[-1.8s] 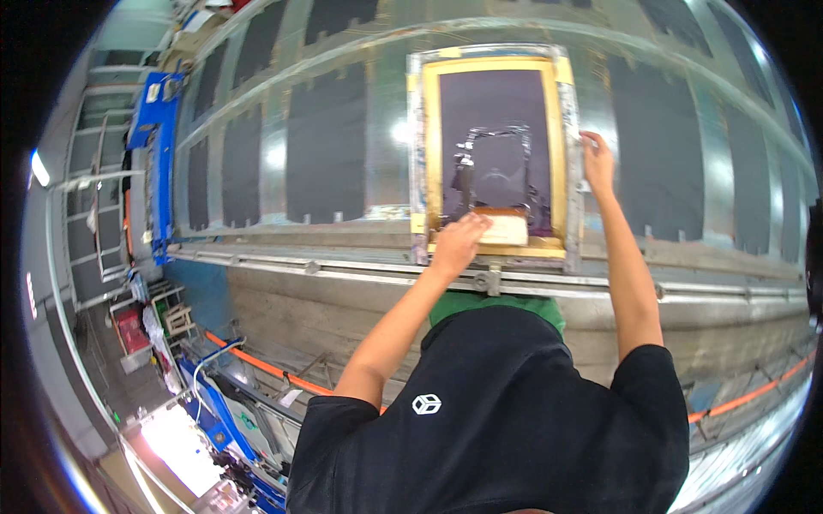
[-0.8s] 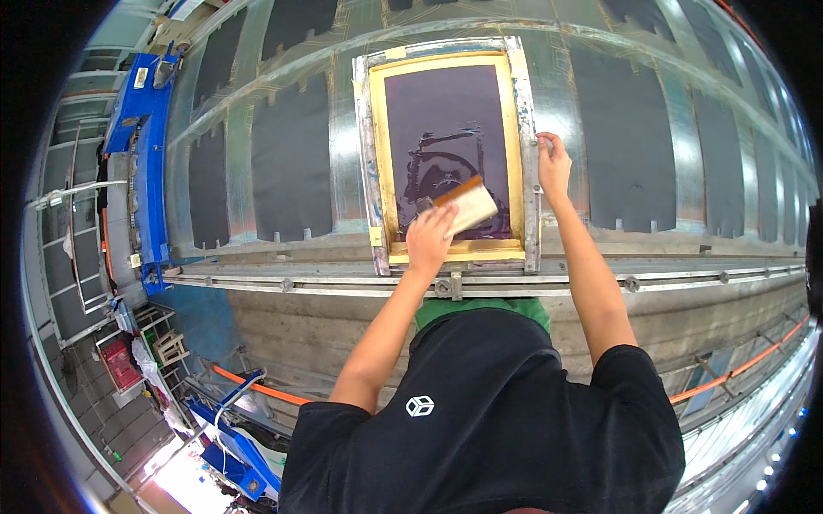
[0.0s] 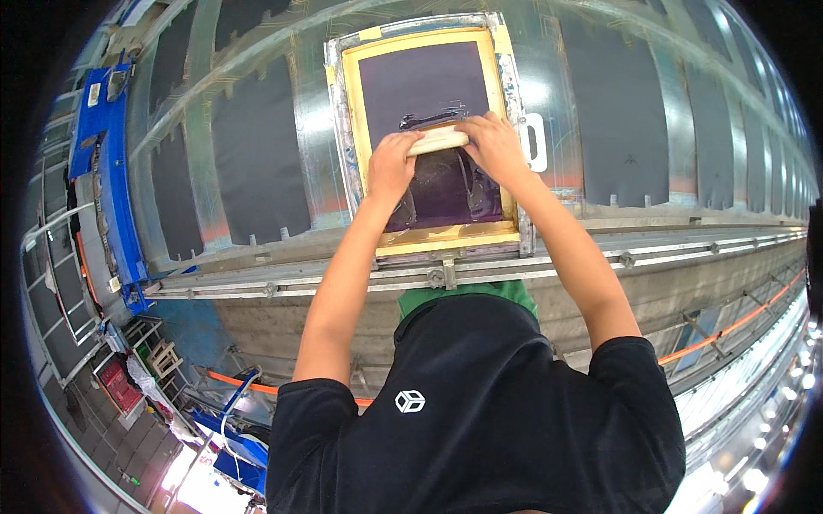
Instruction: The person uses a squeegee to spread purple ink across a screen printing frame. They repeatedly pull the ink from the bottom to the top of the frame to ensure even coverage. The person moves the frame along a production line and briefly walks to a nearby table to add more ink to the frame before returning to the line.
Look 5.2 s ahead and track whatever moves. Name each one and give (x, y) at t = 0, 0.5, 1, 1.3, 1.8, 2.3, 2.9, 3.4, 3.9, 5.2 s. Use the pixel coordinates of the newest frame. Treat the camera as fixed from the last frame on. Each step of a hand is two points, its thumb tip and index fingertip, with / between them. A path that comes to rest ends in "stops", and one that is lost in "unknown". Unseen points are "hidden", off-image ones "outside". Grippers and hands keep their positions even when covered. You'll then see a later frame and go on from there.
screen printing frame with purple mesh: (431, 131) (431, 131) (431, 131) (428, 134) (299, 160) (281, 168) (266, 172) (266, 172) (266, 172) (193, 203)
wooden squeegee: (436, 140) (435, 138) (442, 213) (444, 217) (326, 231) (292, 254) (273, 183) (268, 172) (288, 233) (206, 257)
left hand: (409, 158)/(419, 139) (407, 154)/(418, 135) (417, 232)/(430, 210) (421, 237)/(432, 214) (319, 254)/(316, 234) (279, 269)/(280, 251) (262, 200)/(263, 184) (258, 187)/(259, 172) (274, 246)/(276, 229) (203, 272)/(198, 259)
right hand: (467, 151)/(460, 130) (469, 147)/(456, 127) (490, 194)/(496, 167) (525, 105)/(525, 101) (384, 117)/(388, 115) (343, 134)/(348, 132) (293, 194)/(284, 175) (289, 175)/(278, 163) (309, 226)/(312, 199) (222, 181)/(225, 178)

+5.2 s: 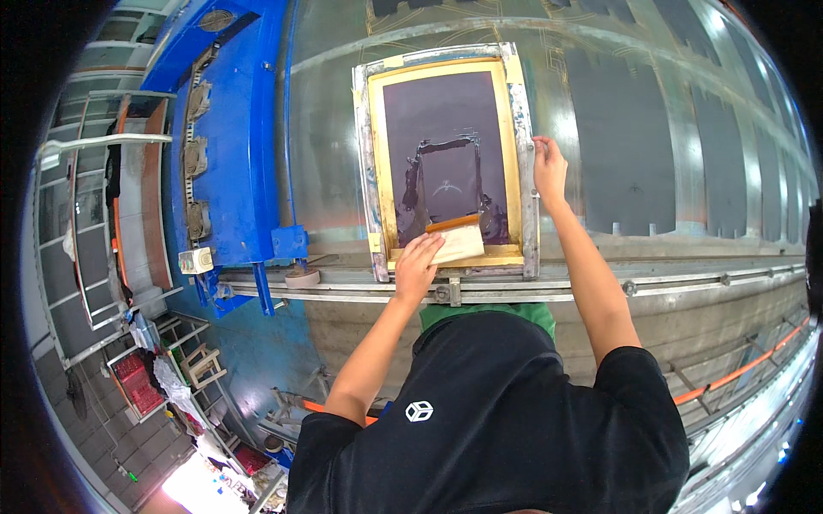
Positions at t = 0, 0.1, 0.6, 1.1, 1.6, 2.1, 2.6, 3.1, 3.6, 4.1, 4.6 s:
screen printing frame with purple mesh: (444, 155) (449, 158) (443, 153) (443, 153) (443, 153) (453, 154) (444, 143) (326, 148) (194, 306) (196, 364) (171, 344)
wooden squeegee: (455, 240) (456, 258) (452, 161) (450, 170) (454, 227) (455, 194) (396, 205) (255, 265) (202, 372) (227, 401) (197, 373)
left hand: (433, 262)/(442, 240) (431, 273)/(443, 252) (427, 175)/(437, 157) (423, 182)/(434, 163) (425, 234)/(438, 215) (432, 212)/(442, 193) (390, 225)/(383, 216) (260, 296)/(265, 265) (207, 387)/(210, 373) (231, 406)/(232, 402) (199, 377)/(202, 373)
right hand: (538, 142)/(535, 141) (539, 143)/(537, 140) (478, 174)/(472, 152) (480, 179)/(470, 160) (480, 239)/(479, 212) (540, 139)/(541, 136) (548, 132)/(543, 128) (540, 44)/(530, 13) (198, 270)/(208, 273) (186, 326)/(186, 326) (159, 320)/(160, 319)

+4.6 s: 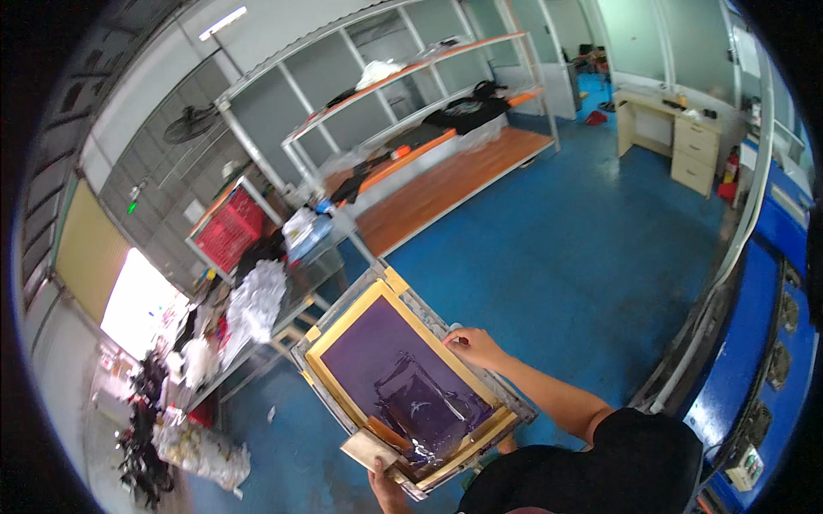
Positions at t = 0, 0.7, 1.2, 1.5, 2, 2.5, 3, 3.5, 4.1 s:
screen printing frame with purple mesh: (405, 380) (557, 233) (606, 181) (635, 169) (697, 163) (746, 170) (790, 210) hidden hidden
wooden squeegee: (375, 445) (505, 248) (567, 185) (592, 163) (663, 146) (721, 147) (773, 180) (808, 223) hidden
left hand: (380, 461)/(380, 452) (496, 254)/(499, 254) (560, 183)/(567, 198) (584, 162)/(589, 175) (658, 142)/(659, 150) (715, 140)/(716, 145) (770, 173)/(771, 180) (806, 214)/(806, 221) unknown
right hand: (452, 347)/(450, 345) (601, 234)/(601, 235) (640, 174)/(640, 176) (666, 164)/(666, 167) (721, 173)/(721, 174) (763, 190)/(763, 189) (796, 227)/(797, 228) unknown

